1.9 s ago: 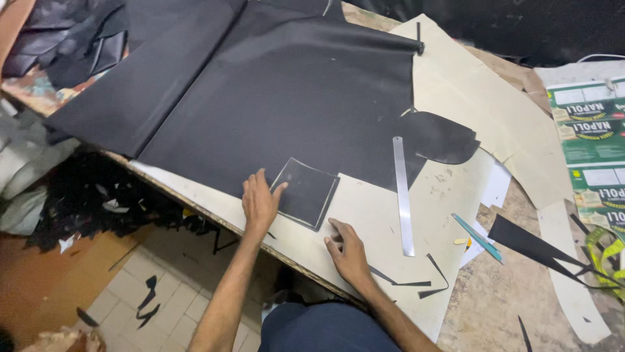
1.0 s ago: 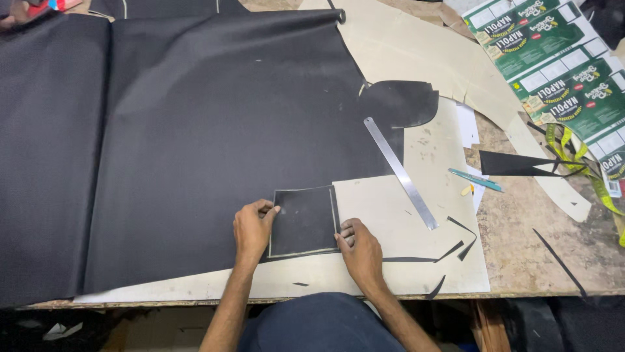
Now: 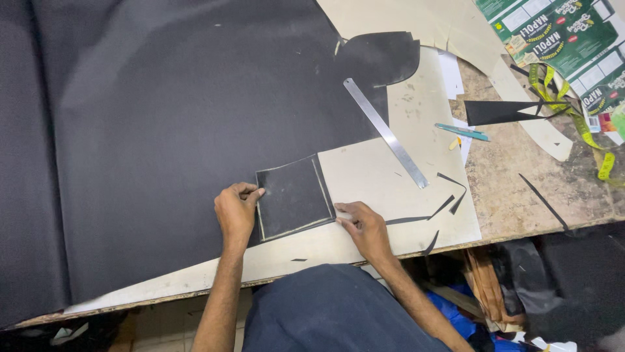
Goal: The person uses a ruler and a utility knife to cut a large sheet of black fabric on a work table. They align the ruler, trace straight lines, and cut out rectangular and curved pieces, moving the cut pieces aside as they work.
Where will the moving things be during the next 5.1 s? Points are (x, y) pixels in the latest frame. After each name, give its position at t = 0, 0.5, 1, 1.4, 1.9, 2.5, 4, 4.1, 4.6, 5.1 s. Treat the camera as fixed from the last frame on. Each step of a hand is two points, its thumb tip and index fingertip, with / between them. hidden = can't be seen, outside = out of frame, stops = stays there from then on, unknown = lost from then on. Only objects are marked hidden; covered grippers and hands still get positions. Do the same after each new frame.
teal utility knife: (463, 132) (463, 132) (463, 132) (463, 132) (463, 132) (437, 119) (364, 152) (355, 188) (277, 188) (275, 213)
left hand: (262, 190)/(254, 188) (257, 192)/(251, 184) (258, 192)/(252, 185) (254, 197)/(255, 169) (319, 209)/(311, 181) (322, 208)/(314, 180) (308, 198)/(299, 176) (294, 175)/(292, 170) (291, 172)/(313, 165) (299, 167)/(313, 165)
right hand: (338, 222)/(336, 207) (332, 223)/(331, 211) (333, 222)/(331, 214) (333, 223)/(333, 216) (442, 142)/(433, 130) (434, 127)/(431, 115) (364, 156)/(355, 146) (359, 193)/(350, 183) (277, 189)/(277, 173) (276, 210)/(275, 196)

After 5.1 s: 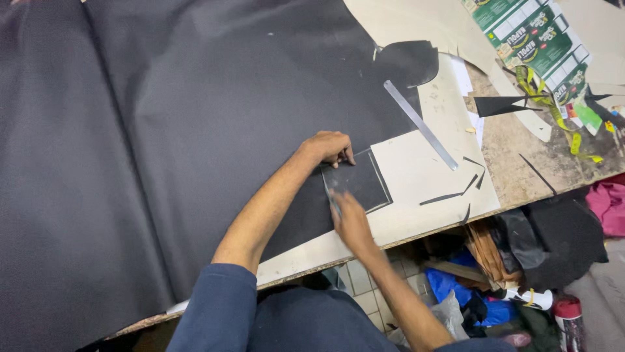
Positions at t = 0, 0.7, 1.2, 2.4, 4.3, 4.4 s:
chalk-outlined black fabric square: (358, 186) (358, 186) (361, 178) outside outside outside
teal utility knife: (336, 205) (385, 165) (373, 165) outside (481, 116) (452, 121)
left hand: (340, 164)/(352, 162) (337, 158)/(350, 138) (338, 156)/(339, 136) (304, 99)/(278, 85) unknown
right hand: (332, 203)/(331, 190) (374, 175)/(393, 165) (368, 177)/(379, 163) outside (483, 123)/(489, 121) (451, 120)/(457, 124)

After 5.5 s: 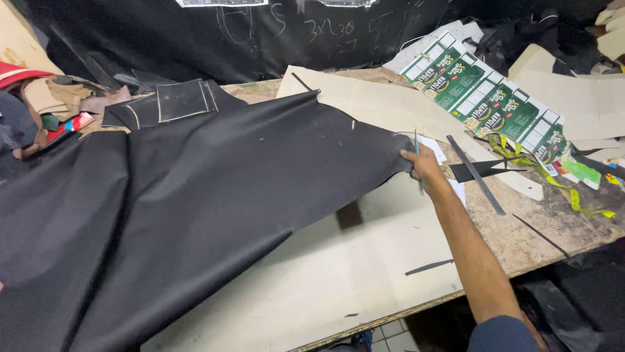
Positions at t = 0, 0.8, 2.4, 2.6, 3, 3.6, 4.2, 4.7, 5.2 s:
large black fabric sheet: (200, 210) (200, 223) (200, 216) stops
teal utility knife: (418, 156) (399, 248) (407, 297) (403, 292) (405, 293) (437, 232) (443, 226) (399, 247) (387, 232)
left hand: (131, 283)/(103, 288) (259, 290)/(232, 270) unknown
right hand: (402, 154)/(401, 146) (395, 251)/(406, 235) (408, 298)/(412, 274) (404, 295)/(410, 274) (410, 301)/(413, 278) (437, 261)/(441, 243) (444, 239)/(449, 233) (404, 257)/(408, 256) (392, 248)/(394, 241)

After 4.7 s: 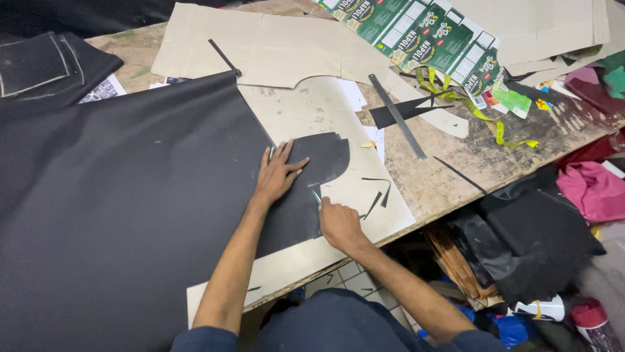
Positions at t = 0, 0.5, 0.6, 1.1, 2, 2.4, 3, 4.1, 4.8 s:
teal utility knife: (318, 198) (309, 185) (318, 211) (343, 205) (290, 187) (323, 177) (238, 212) (308, 215) (309, 213)
left hand: (300, 173)/(307, 160) (301, 164)/(303, 146) (300, 163)/(302, 145) (263, 193)/(259, 164) (249, 221)/(227, 165) (246, 219)/(236, 173) (226, 215)/(258, 199) (232, 214)/(238, 181) (233, 210)/(234, 196)
right hand: (324, 207)/(329, 205) (315, 200)/(316, 192) (325, 228)/(327, 216) (348, 215)/(336, 206) (275, 198)/(265, 193) (329, 184)/(315, 173) (235, 214)/(239, 202) (298, 223)/(316, 214) (296, 223)/(317, 212)

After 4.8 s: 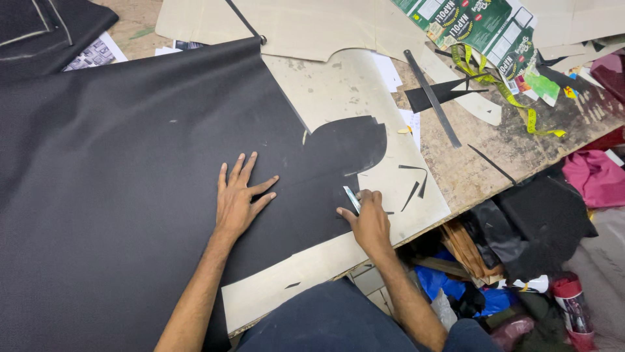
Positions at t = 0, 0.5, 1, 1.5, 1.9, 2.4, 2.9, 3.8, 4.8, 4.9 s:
teal utility knife: (353, 199) (346, 201) (347, 205) (353, 204) (350, 205) (379, 219) (417, 184) (381, 186) (395, 245) (418, 215)
plain black fabric square: (317, 207) (317, 207) (314, 211) (316, 211) (317, 210) (346, 212) (384, 184) (389, 186) stops
left hand: (276, 197)/(276, 182) (289, 200)/(287, 180) (277, 192)/(286, 177) (272, 191)/(281, 175) (273, 190)/(282, 174) (272, 188)/(279, 171) (346, 187)/(345, 167) (369, 165)/(384, 162) (376, 169)/(377, 164) (375, 164)/(379, 163)
right hand: (340, 210)/(359, 198) (337, 210)/(357, 200) (341, 211)/(357, 205) (348, 212)/(360, 208) (350, 211)/(359, 206) (379, 226)/(388, 212) (410, 194)/(425, 176) (382, 192)/(383, 178) (398, 244)/(394, 231) (420, 217)/(421, 204)

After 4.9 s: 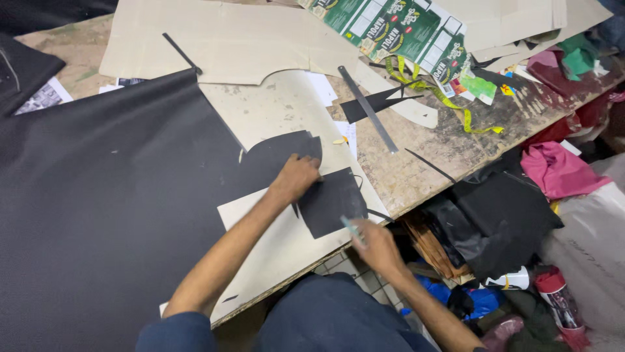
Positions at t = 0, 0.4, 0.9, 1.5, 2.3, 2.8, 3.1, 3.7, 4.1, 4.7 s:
teal utility knife: (353, 231) (386, 186) (377, 210) (415, 230) (386, 239) (378, 225) (400, 143) (384, 189) (356, 241) (354, 259)
steel ruler: (368, 109) (368, 109) (368, 109) (368, 109) (368, 109) (368, 109) (370, 109) (327, 151) (300, 231) (299, 232)
plain black fabric square: (332, 202) (332, 202) (332, 202) (347, 203) (281, 240) (291, 237) (293, 258) (286, 256) stops
left hand: (313, 183)/(317, 180) (342, 193)/(338, 170) (336, 193)/(331, 173) (343, 189)/(338, 180) (251, 249)/(244, 246) (276, 243)/(248, 234) (281, 254)/(264, 234) (268, 252)/(244, 224) (280, 247)/(268, 226) (292, 237)/(276, 222)
right hand: (354, 232)/(354, 219) (386, 192)/(387, 180) (376, 210)/(376, 200) (416, 238)/(413, 228) (388, 241)/(382, 230) (377, 226)/(374, 213) (392, 151)/(406, 144) (374, 197)/(365, 181) (353, 246)/(342, 234) (359, 262)/(344, 238)

